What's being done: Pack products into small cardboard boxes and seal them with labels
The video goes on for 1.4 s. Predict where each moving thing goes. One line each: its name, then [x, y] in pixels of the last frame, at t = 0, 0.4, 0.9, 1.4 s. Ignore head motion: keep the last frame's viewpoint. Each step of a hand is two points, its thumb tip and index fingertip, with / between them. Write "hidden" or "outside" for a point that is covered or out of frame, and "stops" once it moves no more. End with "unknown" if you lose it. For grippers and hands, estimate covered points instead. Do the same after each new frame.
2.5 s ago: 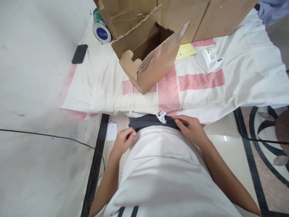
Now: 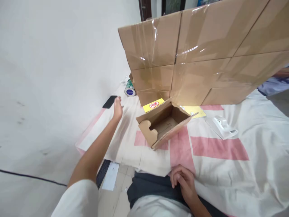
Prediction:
small brown cardboard box: [164, 124] [162, 126] [172, 137] [177, 136]
left hand: [119, 101]/[123, 101] [139, 126]/[134, 113] [144, 117]/[150, 114] [152, 113]/[154, 101]
right hand: [175, 173]/[172, 176] [193, 145]/[194, 136] [200, 158]/[192, 138] [222, 155]/[222, 141]

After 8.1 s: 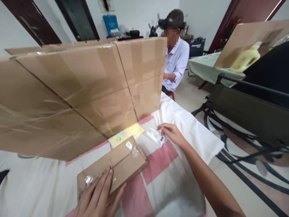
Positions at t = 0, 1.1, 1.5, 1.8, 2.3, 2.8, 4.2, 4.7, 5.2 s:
small brown cardboard box: hidden [113, 166] [113, 165] [113, 164] [113, 165] [110, 173] stops
right hand: [161, 129]/[158, 130] [160, 137]/[161, 139] [159, 139]/[162, 139] [161, 136]/[160, 137] [156, 135]/[157, 138] [160, 136]/[160, 131] [164, 142]/[169, 142] [164, 142]/[169, 145] [169, 139]/[172, 141]

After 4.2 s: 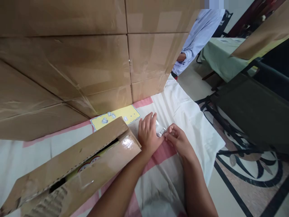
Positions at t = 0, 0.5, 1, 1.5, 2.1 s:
left hand: [162, 131]/[156, 114] [162, 132]/[159, 117] [159, 130]/[160, 118] stops
right hand: [165, 133]/[171, 134] [164, 133]/[170, 138] [171, 131]/[174, 134] [172, 129]/[169, 124] [173, 131]/[170, 124]

